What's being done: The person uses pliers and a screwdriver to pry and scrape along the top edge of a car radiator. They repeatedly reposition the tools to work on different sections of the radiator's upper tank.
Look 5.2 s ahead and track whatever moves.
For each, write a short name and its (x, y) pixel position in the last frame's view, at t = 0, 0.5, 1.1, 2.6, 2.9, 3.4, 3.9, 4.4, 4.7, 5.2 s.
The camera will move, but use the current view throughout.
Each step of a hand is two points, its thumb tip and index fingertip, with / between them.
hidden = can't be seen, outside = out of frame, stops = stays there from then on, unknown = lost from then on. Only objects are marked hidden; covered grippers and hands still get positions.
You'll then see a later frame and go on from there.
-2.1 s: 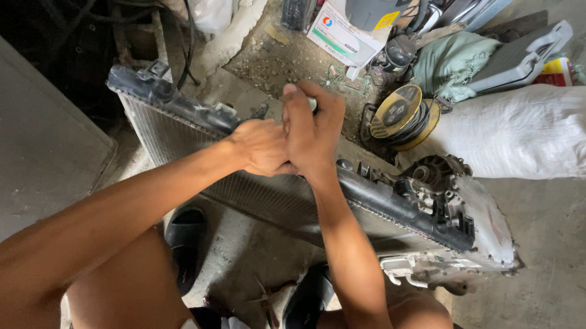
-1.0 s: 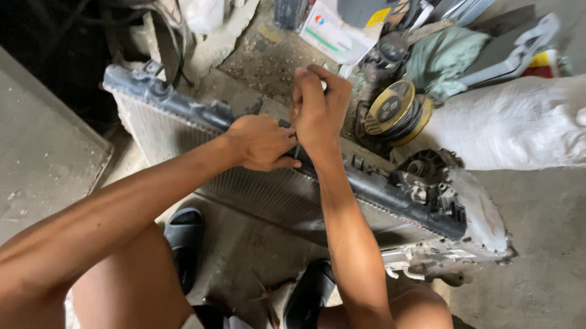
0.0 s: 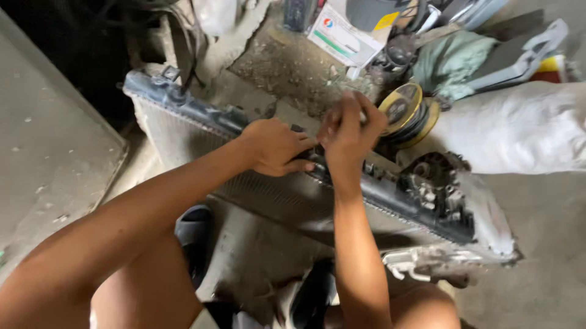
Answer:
black-handled screwdriver: (337, 135) (314, 171) (260, 172) (327, 138) (340, 149) (358, 184) (351, 202) (345, 222) (364, 205) (341, 200)
left hand: (310, 171)/(303, 150) (297, 182)/(297, 150) (296, 172)/(297, 139) (302, 173)/(305, 141) (307, 164)/(304, 146) (298, 171)/(308, 143) (295, 175)/(309, 146) (298, 183)/(302, 152) (292, 183)/(303, 154) (304, 183)/(300, 149)
right hand: (350, 100)/(345, 104) (316, 145)/(327, 138) (213, 157)/(228, 169) (347, 109)/(349, 105) (359, 122)/(358, 115) (400, 179)/(378, 187) (387, 213)/(364, 215) (358, 232)/(330, 228) (410, 206)/(384, 209) (370, 196)/(347, 200)

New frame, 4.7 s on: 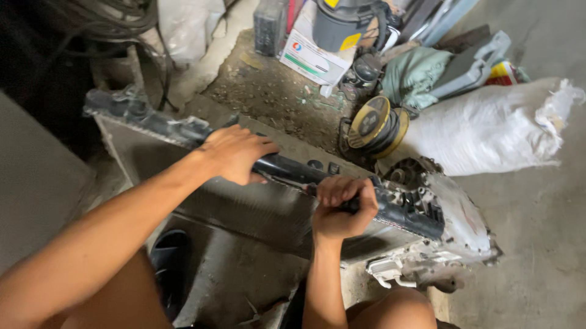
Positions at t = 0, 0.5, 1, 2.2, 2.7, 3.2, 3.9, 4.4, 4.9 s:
black-handled screwdriver: (328, 196) (297, 186) (289, 176) (303, 178) (268, 184) (221, 197) (287, 162) (291, 145) (298, 153)
car radiator with black top tank: (261, 190) (259, 193) (247, 186) (251, 179) (243, 179) (251, 189) stops
left hand: (261, 185)/(270, 156) (272, 183)/(267, 151) (271, 159)/(266, 152) (258, 179)/(269, 146) (263, 182)/(259, 148) (254, 179)/(263, 148) (267, 179)/(264, 150) (269, 178)/(265, 153) (265, 168)/(266, 150)
right hand: (371, 191)/(348, 198) (323, 177)/(304, 187) (321, 155)/(309, 180) (337, 174)/(323, 193) (269, 180)/(275, 178) (202, 189)/(215, 205) (297, 141)/(302, 133) (308, 107)/(299, 118) (326, 122)/(319, 143)

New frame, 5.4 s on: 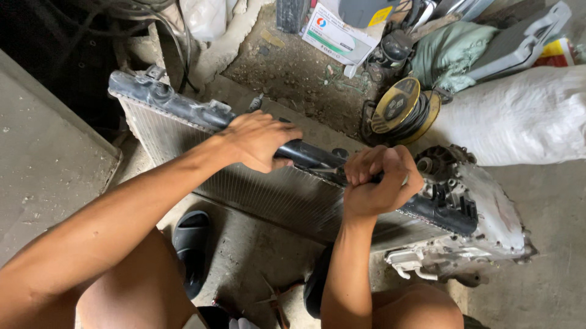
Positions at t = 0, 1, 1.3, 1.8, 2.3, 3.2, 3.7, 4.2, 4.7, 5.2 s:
black-handled screwdriver: (355, 174) (363, 186) (358, 194) (362, 192) (356, 190) (358, 193) (356, 196) (308, 201) (275, 204) (273, 212)
car radiator with black top tank: (286, 181) (291, 186) (289, 192) (289, 192) (293, 190) (294, 192) (294, 194) (284, 187) (287, 177) (290, 178)
left hand: (286, 167)/(292, 143) (272, 167)/(288, 143) (263, 182)/(292, 174) (275, 184)/(285, 176) (281, 179)/(279, 174) (276, 175)/(284, 173) (284, 181)/(280, 167) (291, 183)/(291, 144) (280, 182)/(299, 144) (279, 181)/(299, 144)
right hand: (395, 154)/(382, 176) (404, 173)/(387, 186) (402, 180)/(385, 194) (409, 178)/(391, 191) (400, 180)/(384, 192) (402, 181)/(385, 194) (389, 182)/(369, 197) (315, 204)/(299, 216) (231, 242)/(255, 241) (229, 254)/(243, 250)

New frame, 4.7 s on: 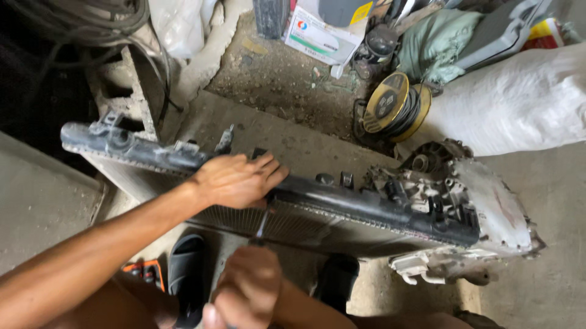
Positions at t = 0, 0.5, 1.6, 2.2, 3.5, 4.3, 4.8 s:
black-handled screwdriver: (255, 249) (257, 251) (290, 208) (298, 177) (324, 232) (257, 228) (235, 244)
left hand: (266, 210)/(283, 167) (265, 209)/(283, 166) (274, 197)/(283, 168) (283, 203)/(277, 172) (245, 167)/(249, 144) (251, 208)/(265, 159) (261, 209)/(269, 155)
right hand: (206, 303)/(234, 296) (211, 307)/(226, 300) (280, 211)/(281, 211) (317, 134)/(310, 162) (358, 226)/(343, 240) (256, 233)/(256, 240) (190, 293)/(215, 289)

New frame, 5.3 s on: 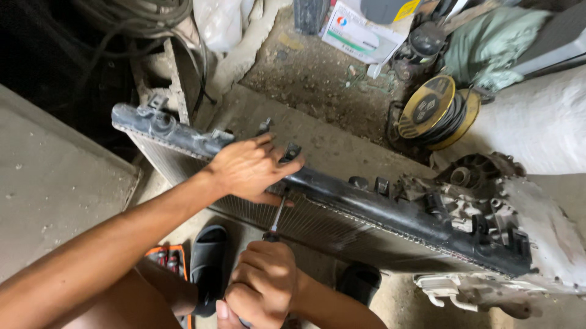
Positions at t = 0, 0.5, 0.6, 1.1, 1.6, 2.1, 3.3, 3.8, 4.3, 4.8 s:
black-handled screwdriver: (269, 241) (274, 226) (276, 227) (318, 171) (312, 181) (268, 260) (278, 270) (264, 257) (252, 247) (265, 211)
car radiator with black top tank: (307, 208) (308, 201) (310, 203) (304, 208) (294, 213) (282, 225) (278, 237) (276, 231) (286, 212) (294, 199)
left hand: (286, 210)/(299, 155) (281, 201)/(301, 156) (279, 199)/(301, 156) (293, 197)/(291, 164) (288, 182)/(296, 152) (259, 199)/(267, 152) (255, 214)/(262, 171) (264, 221)/(275, 161) (290, 219)/(294, 173) (293, 207)/(299, 162)
right hand: (222, 298)/(250, 294) (234, 265)/(258, 267) (241, 259)/(260, 263) (329, 137)/(328, 165) (326, 141)/(329, 168) (262, 264)/(277, 269) (316, 266)/(301, 279) (272, 264)/(277, 275) (208, 299)/(229, 290) (225, 257)/(250, 256)

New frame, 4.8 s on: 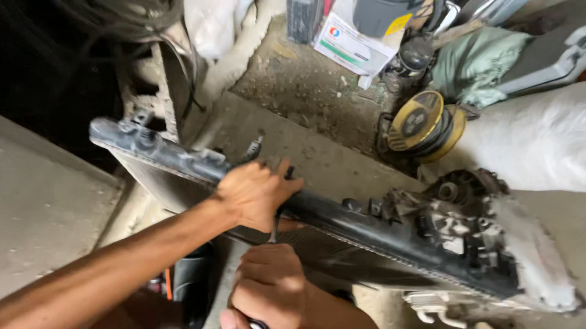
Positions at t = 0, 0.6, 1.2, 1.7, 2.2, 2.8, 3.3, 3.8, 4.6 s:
black-handled screwdriver: (270, 253) (306, 221) (315, 248) (355, 288) (363, 281) (315, 296) (229, 240) (227, 234) (202, 226)
car radiator with black top tank: (293, 223) (285, 230) (280, 235) (284, 247) (293, 243) (282, 247) (278, 244) stops
left hand: (293, 232)/(299, 183) (256, 211)/(295, 183) (253, 219)/(294, 185) (293, 209)/(293, 189) (193, 146)/(198, 131) (196, 202)/(208, 139) (211, 214)/(230, 160) (219, 212)/(230, 165) (201, 208)/(217, 160)
right hand: (225, 313)/(252, 306) (319, 204)/(308, 201) (350, 231)/(337, 215) (405, 299)/(382, 304) (422, 293)/(398, 299) (362, 294)/(336, 306) (240, 220)/(249, 246) (233, 213)/(243, 239) (197, 203)/(216, 226)

